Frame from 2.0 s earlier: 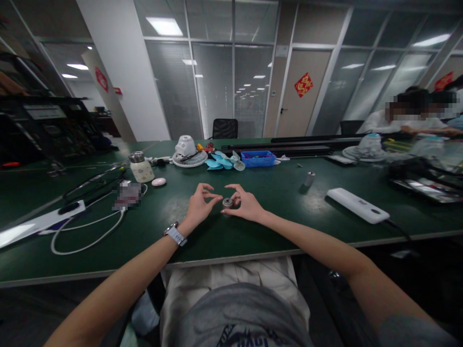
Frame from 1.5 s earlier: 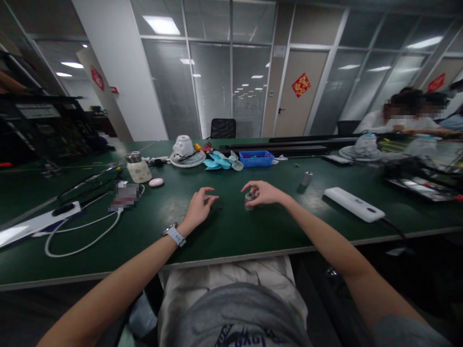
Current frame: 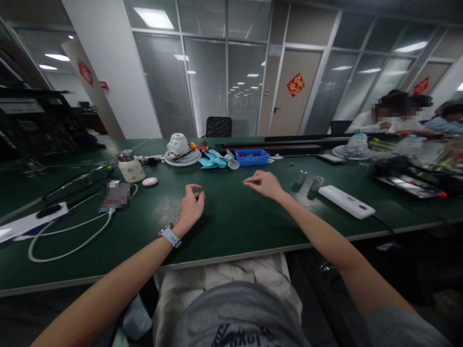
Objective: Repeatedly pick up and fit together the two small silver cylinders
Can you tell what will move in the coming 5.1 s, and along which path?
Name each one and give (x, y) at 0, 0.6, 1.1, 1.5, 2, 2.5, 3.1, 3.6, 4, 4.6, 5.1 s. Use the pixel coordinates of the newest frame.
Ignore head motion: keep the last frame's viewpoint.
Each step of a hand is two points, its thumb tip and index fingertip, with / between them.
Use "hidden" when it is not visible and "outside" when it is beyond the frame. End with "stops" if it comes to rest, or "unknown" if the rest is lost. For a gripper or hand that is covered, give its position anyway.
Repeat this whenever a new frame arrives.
small silver cylinder: (301, 177) (301, 177) (301, 177) (298, 177) (224, 199) (221, 202) (252, 188) (300, 176) stops
tiny dark screw: (244, 182) (321, 176) hidden hidden hidden hidden hidden hidden hidden hidden hidden
tiny dark screw: hidden hidden hidden hidden hidden (215, 192) (215, 205) (215, 205) (254, 187) (299, 166) (301, 170)
left hand: (203, 192)/(200, 187) (204, 195)/(202, 188) (205, 195)/(202, 189) (206, 195)/(204, 189) (222, 198)/(212, 186) (214, 194)/(202, 185) (206, 192)/(206, 189) (203, 194)/(210, 201) (200, 195)/(202, 205) stops
right hand: (249, 183)/(247, 181) (322, 176)/(324, 177) (305, 170)/(313, 167) (289, 175)/(293, 174) (220, 209)/(216, 187) (217, 211)/(215, 189) (249, 189)/(248, 183) (295, 173)/(299, 169) (218, 207)/(216, 200) (299, 165)/(300, 166) (302, 171)/(302, 173)

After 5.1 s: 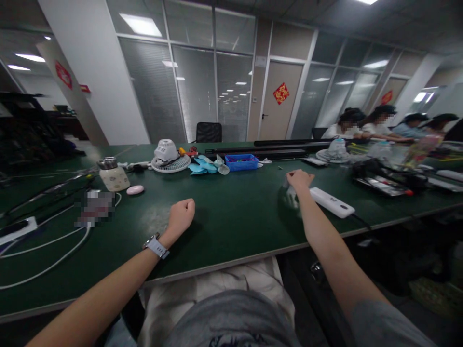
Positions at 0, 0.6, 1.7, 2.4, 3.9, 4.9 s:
small silver cylinder: hidden hidden (296, 190) (213, 208) hidden (301, 186)
tiny dark screw: hidden hidden hidden hidden (207, 213) (298, 166)
left hand: (191, 204)/(189, 213) (191, 204)/(190, 213) (192, 204)/(190, 214) (212, 206)/(210, 200) (197, 200)/(199, 198) (192, 199)/(193, 195)
right hand: (289, 174)/(289, 177) (289, 174)/(292, 176) (286, 190)/(290, 183) (208, 225)/(204, 198) unknown

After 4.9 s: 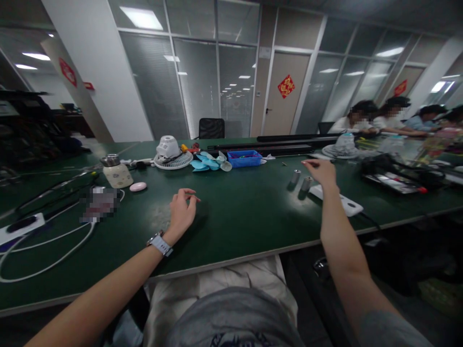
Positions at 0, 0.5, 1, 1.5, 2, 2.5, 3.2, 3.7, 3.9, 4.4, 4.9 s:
small silver cylinder: (295, 176) (295, 176) (297, 175) (268, 182) (210, 206) (209, 207) (295, 180) stops
tiny dark screw: (303, 162) (308, 177) hidden hidden hidden hidden hidden hidden hidden hidden hidden
tiny dark screw: hidden hidden hidden hidden hidden (205, 207) (206, 210) (206, 210) (205, 211) (289, 157) (299, 170)
left hand: (193, 196)/(194, 193) (194, 197)/(195, 193) (195, 197)/(195, 194) (202, 199)/(200, 197) (213, 202)/(204, 192) (207, 209)/(202, 200) (204, 201)/(200, 197) (198, 196)/(197, 194) stops
right hand: (300, 163)/(300, 163) (310, 176)/(311, 176) (290, 173)/(298, 168) (263, 185)/(265, 179) (210, 217)/(204, 194) (210, 217)/(206, 205) (295, 177)/(295, 173) (220, 201)/(219, 194) (206, 215)/(204, 209) (289, 158)/(290, 158) (300, 170)/(302, 171)

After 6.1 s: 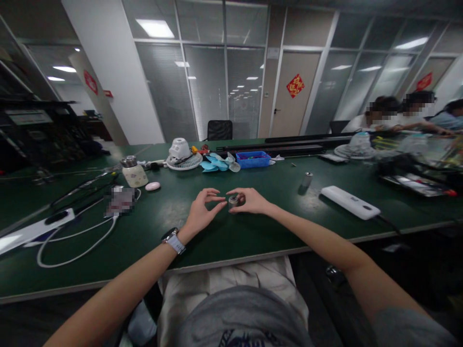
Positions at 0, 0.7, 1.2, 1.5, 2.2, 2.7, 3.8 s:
small silver cylinder: (234, 200) (226, 205) (311, 181) (317, 185) stops
tiny dark screw: hidden (219, 208) (222, 205) (223, 203) (227, 198) (317, 176) hidden
left hand: (224, 203)/(218, 194) (220, 208)/(216, 194) (221, 209)/(218, 194) (221, 207)/(216, 193) (203, 198)/(205, 196) (206, 199)/(207, 197) (209, 200)/(209, 198)
right hand: (232, 212)/(228, 195) (224, 217)/(221, 192) (305, 190)/(303, 184) (315, 180)/(318, 176) (231, 195)/(230, 194) (319, 178)/(320, 178) (310, 174)/(320, 169)

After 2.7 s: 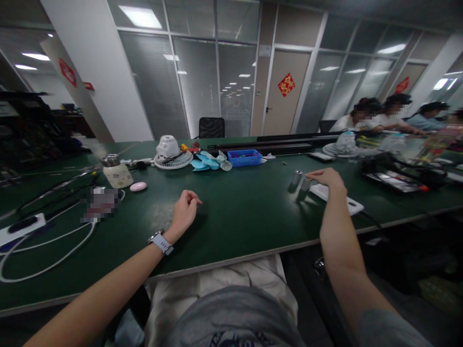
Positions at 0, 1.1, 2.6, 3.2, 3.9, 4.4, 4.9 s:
small silver cylinder: (296, 178) (296, 178) (211, 206) (258, 181) (298, 177) stops
tiny dark screw: hidden hidden (209, 198) (211, 208) (211, 208) (216, 202) (300, 168)
left hand: (195, 199)/(196, 198) (198, 201)/(198, 198) (209, 198)/(196, 195) (197, 200)/(199, 197) (194, 203)/(198, 201) stops
right hand: (308, 177)/(309, 177) (299, 172)/(309, 168) (212, 215)/(208, 192) (256, 183)/(255, 177) (264, 173)/(264, 168) (219, 199)/(218, 197) (301, 167)/(305, 169)

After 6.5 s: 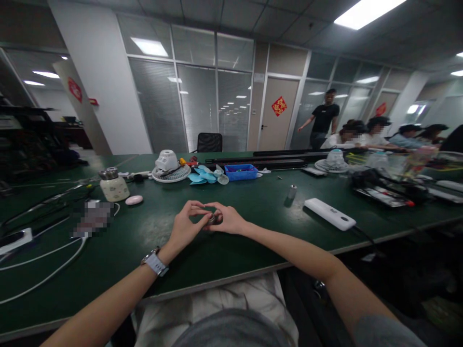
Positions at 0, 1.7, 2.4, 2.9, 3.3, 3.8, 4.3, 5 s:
small silver cylinder: (214, 219) (301, 197) stops
small silver cylinder: (292, 192) (292, 192) (292, 192) (292, 192) (292, 192) (292, 192) (295, 189) (232, 206)
tiny dark screw: hidden (206, 223) (214, 213) (303, 190) (301, 189) hidden hidden hidden
left hand: (209, 213)/(203, 207) (193, 211)/(193, 206) (188, 215)/(193, 210) (190, 216)/(194, 212) (190, 216)/(195, 212) (191, 215)/(195, 213) (192, 216)/(195, 213) (200, 214)/(199, 210)

